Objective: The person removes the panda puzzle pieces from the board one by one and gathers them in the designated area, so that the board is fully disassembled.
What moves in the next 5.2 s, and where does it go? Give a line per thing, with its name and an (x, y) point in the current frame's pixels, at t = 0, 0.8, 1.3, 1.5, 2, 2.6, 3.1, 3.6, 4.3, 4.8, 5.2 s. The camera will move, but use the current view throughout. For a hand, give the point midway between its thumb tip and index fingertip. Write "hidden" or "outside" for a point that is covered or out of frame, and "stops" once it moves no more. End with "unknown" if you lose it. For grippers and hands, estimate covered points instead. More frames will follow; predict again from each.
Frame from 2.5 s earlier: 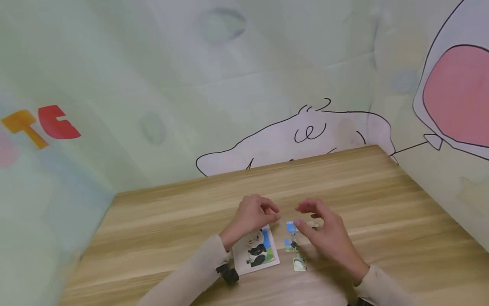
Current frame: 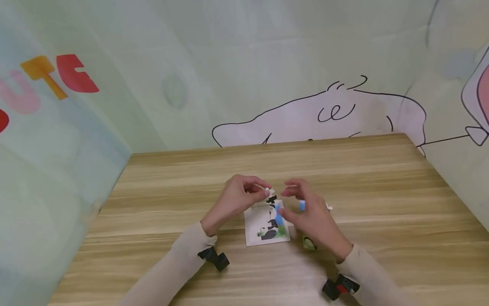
black and white panda torso puzzle piece: (271, 196) (329, 226) stops
mostly black panda leg puzzle piece: (267, 234) (267, 234) (267, 234) (267, 234) (270, 234) (271, 232) (268, 222) (320, 241) (334, 247) stops
left hand: (262, 191) (317, 217) (294, 202) (266, 201) (256, 232) (259, 234) (256, 221) (307, 235) (305, 230) (256, 208) (259, 207)
right hand: (273, 196) (317, 174) (301, 183) (285, 196) (267, 218) (266, 219) (273, 207) (299, 179) (292, 185) (269, 217) (265, 221)

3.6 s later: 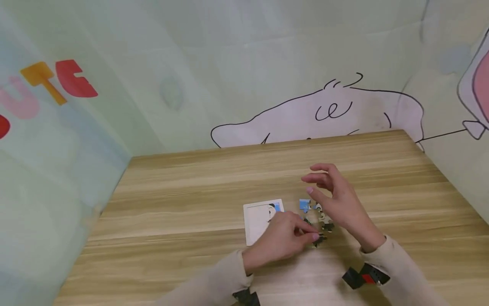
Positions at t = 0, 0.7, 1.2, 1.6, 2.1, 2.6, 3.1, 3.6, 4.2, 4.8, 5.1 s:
mostly black panda leg puzzle piece: (319, 239) (334, 244) stops
blue corner puzzle piece with panda ear: (275, 207) (275, 207) (275, 207) (273, 208) (273, 207) (273, 208) (274, 210) (274, 211) (275, 212) (280, 196) (307, 199)
left hand: (307, 233) (305, 228) (256, 208) (259, 207) (258, 205) (259, 205) (259, 206) (264, 206) (261, 209) (271, 192) (297, 192)
right hand: (297, 177) (291, 183) (269, 217) (265, 220) (265, 219) (265, 218) (265, 219) (266, 219) (269, 215) (271, 210) (314, 171)

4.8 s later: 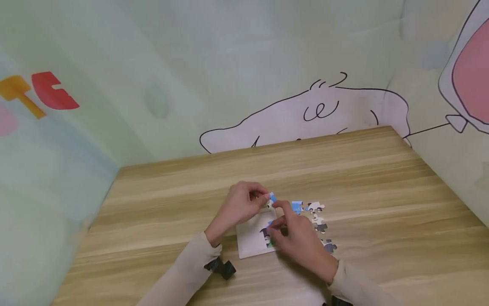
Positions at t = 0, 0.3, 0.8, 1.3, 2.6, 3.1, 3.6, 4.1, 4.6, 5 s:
blue corner puzzle piece with panda ear: (271, 200) (298, 201) (338, 208) stops
blue, black and white edge puzzle piece: (268, 228) (268, 228) (268, 228) (268, 228) (269, 228) (268, 225) (239, 178) (294, 191) (349, 226) (348, 226)
left hand: (262, 196) (289, 195) (324, 196) (259, 214) (256, 224) (257, 222) (238, 179) (288, 191) (337, 217) (280, 200)
right hand: (264, 214) (304, 173) (327, 154) (273, 215) (263, 226) (263, 224) (262, 223) (304, 204) (346, 184) (297, 202)

